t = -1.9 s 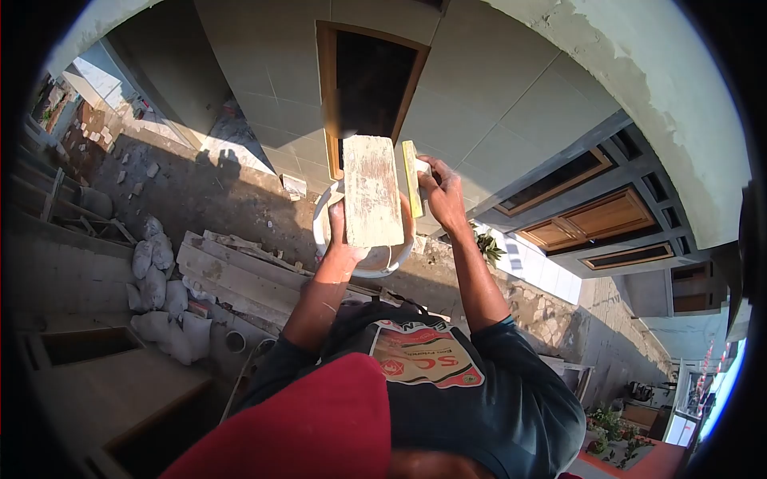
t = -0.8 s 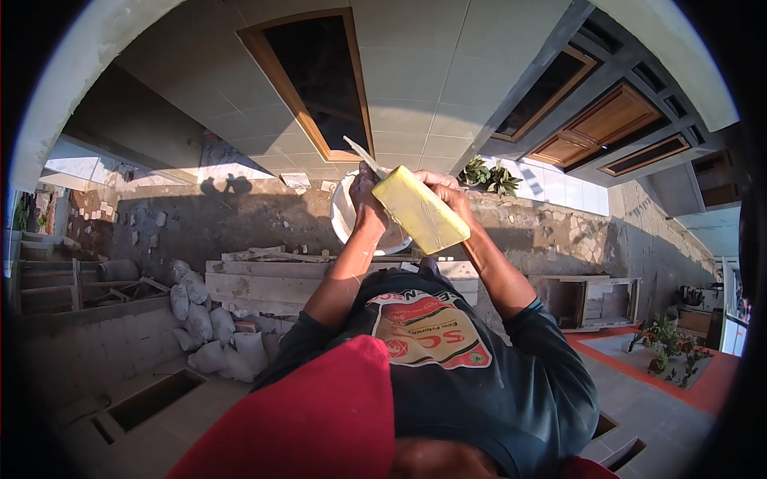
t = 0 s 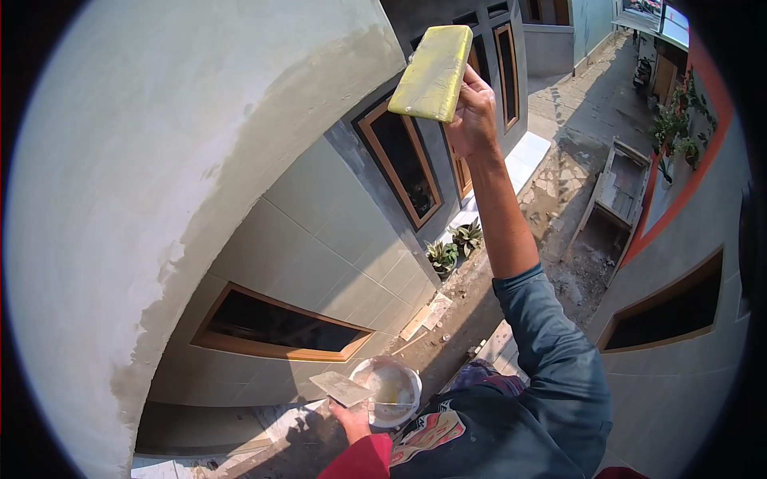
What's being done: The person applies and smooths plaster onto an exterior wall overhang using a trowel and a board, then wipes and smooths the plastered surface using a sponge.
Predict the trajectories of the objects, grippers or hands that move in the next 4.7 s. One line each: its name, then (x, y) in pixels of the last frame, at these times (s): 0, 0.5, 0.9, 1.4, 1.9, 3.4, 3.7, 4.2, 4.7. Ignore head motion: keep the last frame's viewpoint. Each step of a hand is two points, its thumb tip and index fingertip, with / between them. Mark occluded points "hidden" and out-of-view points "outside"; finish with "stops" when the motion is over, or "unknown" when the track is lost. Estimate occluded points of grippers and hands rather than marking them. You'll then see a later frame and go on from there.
yellow sponge float: (431, 73) (429, 66) (422, 65) (399, 34) (433, 71) (423, 66) (397, 25) (399, 67) (324, 133)
rectangular plastering trowel: (342, 388) (346, 387) (350, 387) (353, 380) (350, 374) (354, 379) (356, 376) stops
plaster-coated bucket: (385, 392) (388, 387) (392, 386) (396, 383) (394, 375) stops
left hand: (325, 389)/(336, 375) (327, 392)/(338, 375) (330, 395)/(339, 377) (336, 383)/(346, 369) (334, 377)/(343, 363) (337, 386)/(345, 370) (338, 382)/(348, 367) stops
right hand: (456, 70)/(443, 55) (445, 59)/(426, 40) (436, 58)/(418, 39) (407, 19)/(392, 5) (448, 68)/(431, 53) (430, 50)/(416, 38) (411, 7)/outside (400, 69)/(408, 46) (348, 122)/(353, 95)

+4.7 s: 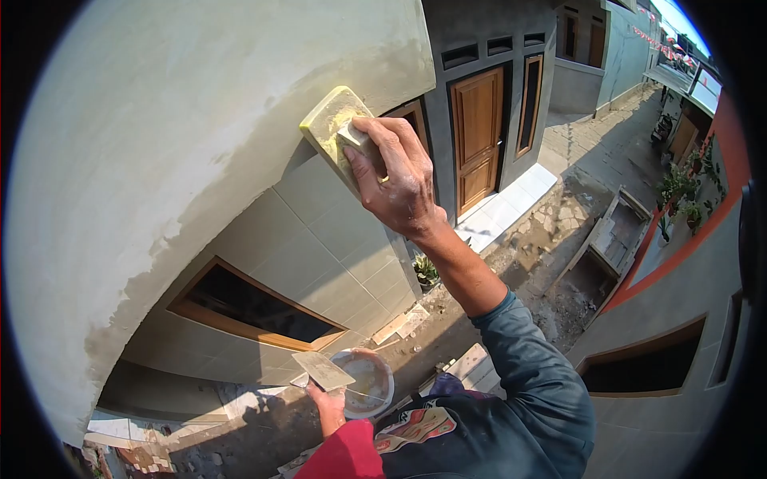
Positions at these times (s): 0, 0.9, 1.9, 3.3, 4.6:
yellow sponge float: (344, 139) (431, 109) (388, 171) (474, 112) (425, 102)
rectangular plastering trowel: (324, 370) (317, 377) (308, 384) (310, 390) (314, 384)
plaster-coated bucket: (357, 383) (360, 386) (342, 395) stops
left hand: (303, 372)/(316, 359) (299, 376)/(311, 363) (291, 386)/(300, 373) (292, 395)/(305, 377) (298, 387)/(306, 373)
right hand: (371, 133)/(382, 108) (433, 110)/(437, 98) (397, 166)/(411, 145) (484, 101)/(485, 79) (429, 98)/(441, 77)

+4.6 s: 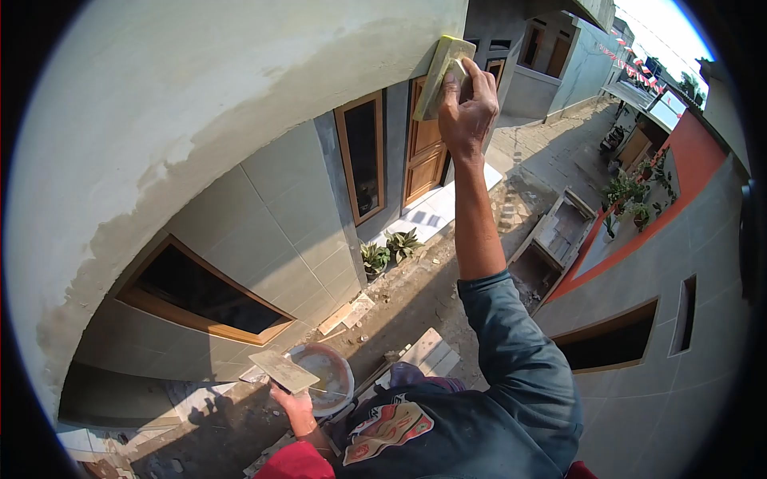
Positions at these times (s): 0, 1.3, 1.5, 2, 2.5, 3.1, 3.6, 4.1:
yellow sponge float: (442, 78) (348, 330) (345, 311) (363, 305) (471, 89) (460, 84) (463, 96) (456, 95)
rectangular plastering trowel: (284, 371) (303, 336) (302, 341) (300, 344) (290, 353) stops
plaster-coated bucket: (318, 380) (343, 363) (342, 359) (340, 356) (333, 361) stops
left hand: (268, 376)/(274, 360) (286, 339)/(297, 325) (286, 341)/(302, 329) (281, 345)/(295, 334) (277, 351)/(291, 340) stops
right hand: (448, 75)/(460, 60) (344, 316)/(328, 315) (343, 299)/(330, 297) (372, 294)/(350, 286) (486, 92)/(486, 78) (472, 74)/(477, 61) (474, 85)/(478, 73) (462, 90)/(472, 74)

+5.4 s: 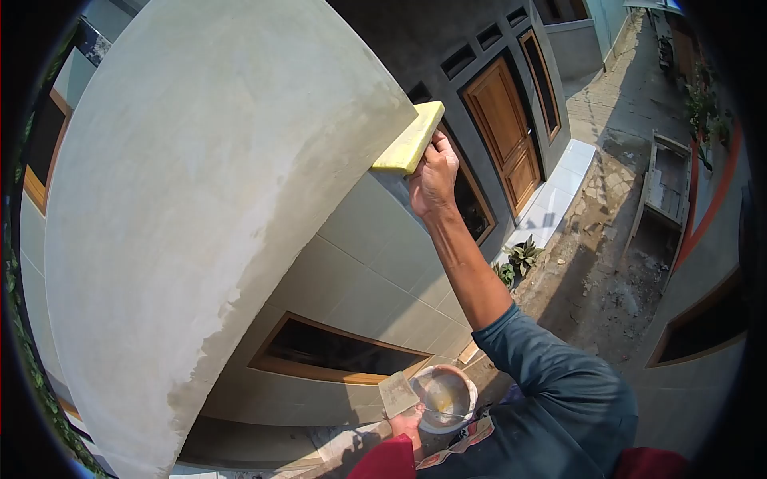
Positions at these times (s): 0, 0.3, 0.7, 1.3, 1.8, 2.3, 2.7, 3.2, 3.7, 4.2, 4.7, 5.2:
yellow sponge float: (409, 139) (415, 180) (330, 208) (256, 327) (352, 215) (364, 372) (408, 358) (419, 377) (428, 394) (342, 182) (198, 384) (273, 253)
rectangular plastering trowel: (399, 394) (398, 394) (405, 388) (411, 383) (404, 399) (392, 409) (375, 411) (383, 396) (371, 401) (368, 428) (372, 441) (370, 445)
plaster-coated bucket: (441, 399) (440, 401) (438, 400) (440, 396) (431, 408) (416, 420) (402, 418) (399, 424) (398, 421) (399, 437) (400, 452) (400, 446)
left hand: (383, 396)/(398, 384) (384, 395)/(397, 383) (389, 394)/(401, 381) (395, 389)/(406, 377) (388, 407)/(396, 394) (377, 416)/(382, 402) (363, 417)/(366, 402) (372, 403)/(379, 392) (358, 409)/(362, 397) (354, 432)/(362, 419) (363, 451)/(367, 438) (362, 453)/(364, 440)
right hand: (419, 138)/(416, 126) (420, 171)/(420, 157) (351, 189)/(343, 168) (285, 322)/(265, 308) (353, 204)/(349, 187) (358, 361)/(355, 354) (404, 351)/(400, 343) (426, 399)/(405, 388) (405, 387)/(396, 378) (348, 182)/(327, 169) (201, 381)/(187, 375) (277, 249)/(257, 239)

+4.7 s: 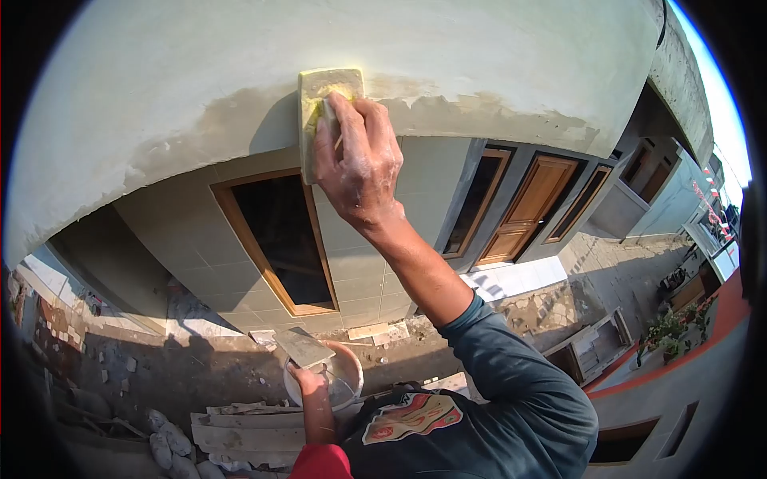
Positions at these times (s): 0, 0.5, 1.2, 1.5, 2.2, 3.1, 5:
yellow sponge float: (330, 120) (535, 128) (338, 123) (591, 158) (574, 180) (586, 169) hidden
rectangular plastering trowel: (304, 347) (302, 350) (300, 359) (312, 350) (311, 340) (322, 344) (360, 318)
plaster-coated bucket: (326, 376) (335, 369) (330, 382) (342, 371) (353, 366) (363, 366) (348, 354)
left hand: (288, 353)/(298, 342) (289, 354)/(298, 342) (284, 367)/(297, 354) (290, 352)/(307, 339) (294, 339)/(313, 326) (300, 348)/(320, 334) (331, 328)/(351, 311)
right hand: (335, 121)/(343, 95) (540, 130)/(547, 114) (352, 145)/(346, 123) (594, 156)/(602, 145) (585, 186)/(590, 178) (591, 176)/(594, 169) (363, 335)/(356, 320)

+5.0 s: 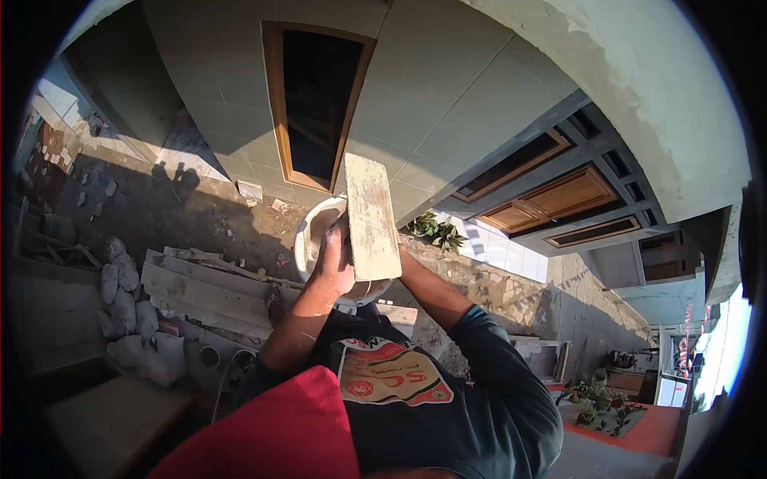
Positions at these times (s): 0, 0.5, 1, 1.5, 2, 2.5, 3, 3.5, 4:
yellow sponge float: hidden hidden (543, 7) outside (644, 149) outside (542, 10) outside (569, 43)
rectangular plastering trowel: (373, 217) (357, 211) (304, 202) (284, 212) (295, 216) (293, 223) (290, 230) stops
plaster-coated bucket: (340, 250) (346, 255) (291, 241) (277, 246) (300, 247) (300, 257) (290, 257) (280, 260) (297, 258)
left hand: (336, 213)/(366, 204) (328, 213)/(350, 201) (274, 211)/(300, 189) (261, 226)/(288, 200) (271, 218)/(289, 201) (278, 223)/(295, 209) (269, 236)/(292, 216) (265, 227)/(284, 213) (273, 227)/(286, 213)
right hand: (356, 232)/(355, 213) (365, 223)/(363, 203) (558, 31)/outside outside (655, 153)/(666, 154) outside (561, 10)/(586, 10) outside (583, 47)/(607, 48)

